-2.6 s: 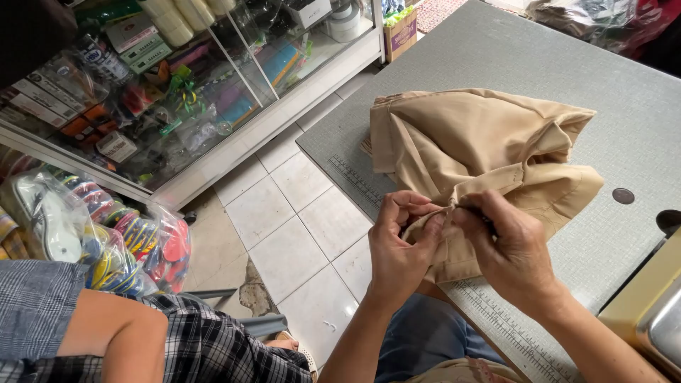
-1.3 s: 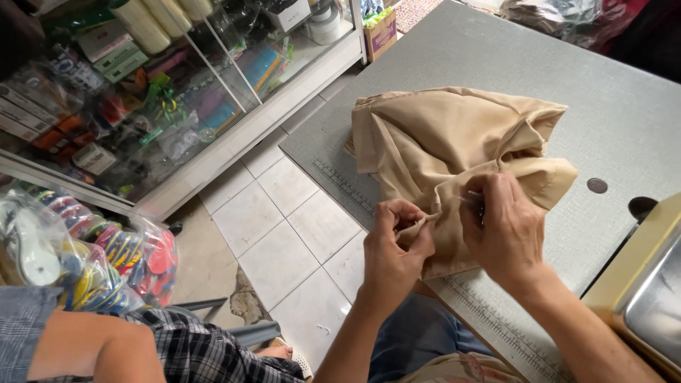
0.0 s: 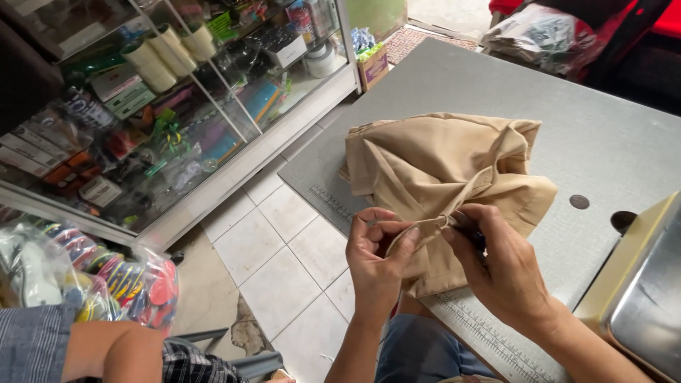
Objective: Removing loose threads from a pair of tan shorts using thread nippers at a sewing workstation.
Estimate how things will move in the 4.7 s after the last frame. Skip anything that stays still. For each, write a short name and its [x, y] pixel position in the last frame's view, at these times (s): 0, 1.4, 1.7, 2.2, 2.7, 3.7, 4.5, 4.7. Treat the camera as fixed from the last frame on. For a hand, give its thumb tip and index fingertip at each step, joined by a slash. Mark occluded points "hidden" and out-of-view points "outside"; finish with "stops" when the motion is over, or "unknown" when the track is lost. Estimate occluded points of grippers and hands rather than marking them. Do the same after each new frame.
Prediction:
thread nippers: [469, 231] [427, 229] [434, 230] [432, 231] [437, 231] [435, 232] [479, 233] [471, 229]
right hand: [451, 235]/[460, 219] [434, 237]/[429, 220] [429, 240]/[432, 236] [437, 240]/[434, 226] [433, 239]/[432, 226] [429, 244]/[435, 241] [438, 233]/[436, 221] [430, 235]/[437, 228]

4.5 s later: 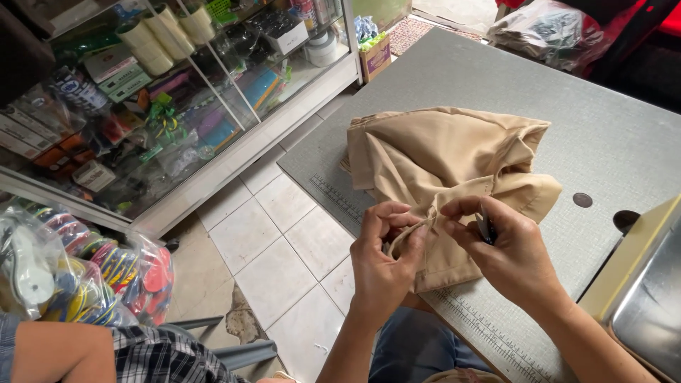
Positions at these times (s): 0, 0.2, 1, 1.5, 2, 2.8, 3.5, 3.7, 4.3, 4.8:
thread nippers: [485, 228] [478, 224] [461, 227] [463, 236] [438, 228] [437, 231] [421, 228] [430, 230] [452, 235] [471, 228]
left hand: [425, 231]/[407, 212] [431, 233]/[411, 211] [427, 233]/[416, 213] [418, 235]/[403, 214] [413, 228]/[394, 211] [412, 227]/[392, 211] [410, 234]/[395, 215] [411, 227]/[394, 214] [417, 240]/[402, 217] [433, 254]/[422, 240]
right hand: [444, 227]/[442, 215] [435, 229]/[443, 222] [430, 227]/[440, 229] [427, 231]/[443, 227] [427, 231]/[431, 229] [424, 233]/[423, 222] [424, 233]/[423, 230] [427, 244]/[423, 242] [421, 240]/[429, 229] [461, 225]/[464, 218]

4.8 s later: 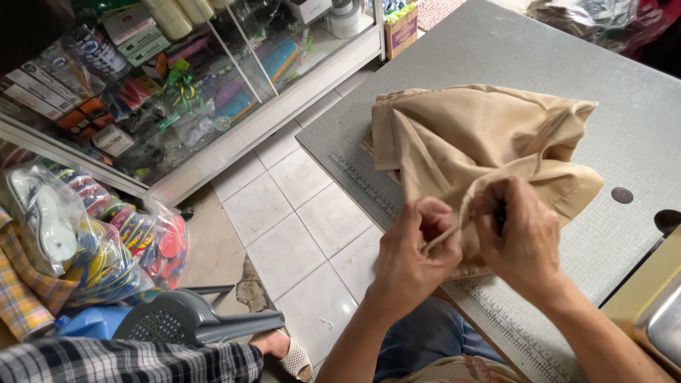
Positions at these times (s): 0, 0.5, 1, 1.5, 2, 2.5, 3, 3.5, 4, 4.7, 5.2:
thread nippers: [499, 213] [497, 225] [463, 226] [448, 223] [480, 239] [552, 199] [467, 238] [465, 236] [494, 230] [487, 198] [501, 209]
left hand: [458, 237]/[448, 222] [446, 233]/[430, 206] [434, 227]/[411, 204] [434, 232]/[416, 208] [438, 233]/[419, 208] [412, 227]/[403, 199] [431, 228]/[411, 198] [432, 231]/[412, 202] [417, 224]/[406, 201] [394, 191]/[398, 194] unknown
right hand: [488, 209]/[493, 202] [454, 216]/[452, 201] [453, 234]/[461, 229] [451, 231]/[450, 230] [447, 230]/[454, 220] [516, 199]/[517, 216] [435, 226]/[427, 212] [443, 225]/[444, 210] [451, 226]/[468, 233] [479, 190]/[478, 194] [482, 195]/[471, 185]

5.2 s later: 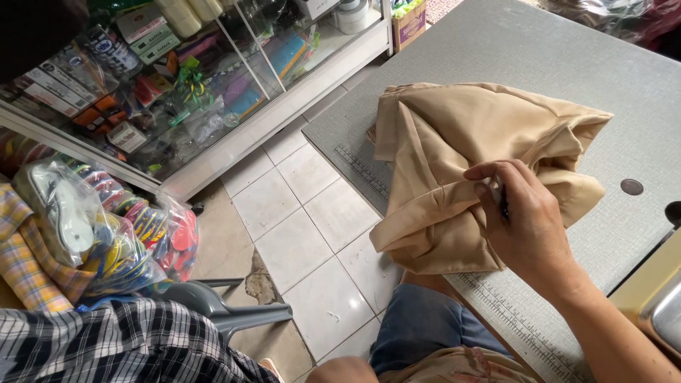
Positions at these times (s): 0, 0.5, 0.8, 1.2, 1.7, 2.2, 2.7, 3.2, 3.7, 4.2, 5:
tan shorts: [481, 157] [486, 160] [486, 158] [486, 159] [480, 161] [484, 178] [490, 182] stops
thread nippers: [501, 199] [496, 184] [493, 185] [479, 190] [516, 223] [523, 251] [500, 245] [488, 245] [504, 251] [490, 246] [501, 251]
right hand: [483, 186]/[472, 176] [506, 191]/[497, 163] [493, 199]/[491, 177] [480, 201]/[471, 178] [478, 208]/[494, 190] [513, 264]/[511, 242] [493, 252]/[493, 237] [497, 256]/[493, 238] stops

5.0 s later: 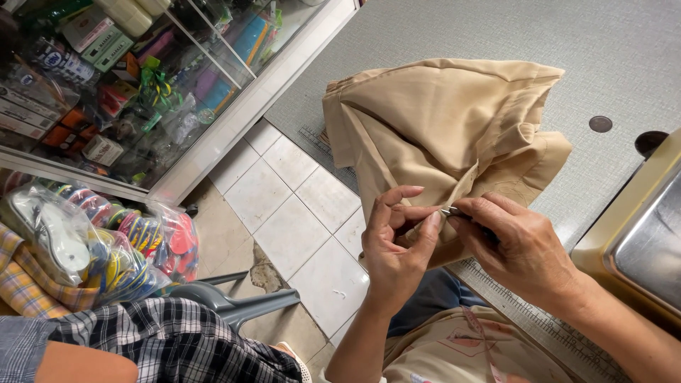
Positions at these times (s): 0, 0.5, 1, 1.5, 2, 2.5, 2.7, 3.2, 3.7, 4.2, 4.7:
thread nippers: [463, 215] [453, 211] [460, 215] [451, 212] [477, 217] [463, 218] [463, 220] [451, 219] [481, 209] [489, 226] [491, 217]
left hand: [436, 217]/[421, 193] [439, 218]/[424, 198] [437, 217]/[421, 196] [439, 216]/[422, 195] [448, 220]/[430, 191] [437, 221]/[414, 191] [437, 221]/[412, 190] [437, 224]/[414, 192] [447, 226]/[427, 195] [445, 232]/[421, 187] [459, 230]/[445, 204]
right hand: [460, 225]/[454, 206] [460, 224]/[455, 206] [460, 224]/[452, 206] [464, 219]/[455, 202] [462, 213]/[457, 213] [460, 230]/[454, 211] [462, 230]/[455, 212] [460, 224]/[455, 212] [466, 218]/[467, 210] [454, 234]/[469, 217] [479, 212]/[489, 206]

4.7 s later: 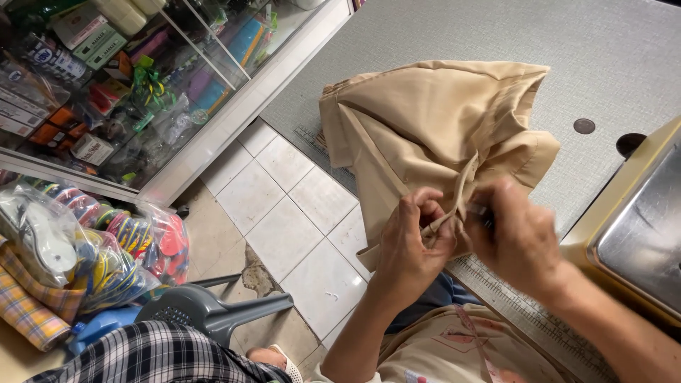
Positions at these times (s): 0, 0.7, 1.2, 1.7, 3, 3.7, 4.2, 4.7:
thread nippers: [482, 214] [477, 197] [458, 210] [453, 213] [472, 211] [494, 208] [468, 230] [490, 206]
left hand: [452, 225]/[439, 200] [439, 215]/[424, 196] [430, 214]/[415, 195] [429, 215]/[414, 194] [429, 216]/[417, 198] [433, 219]/[422, 199] [447, 223]/[432, 198] [435, 224]/[415, 195]
right hand: [471, 209]/[480, 204] [465, 201]/[480, 193] [452, 220]/[454, 211] [451, 222]/[449, 206] [452, 221]/[460, 201] [458, 209]/[465, 211] [463, 225]/[465, 209] [455, 204]/[467, 193]

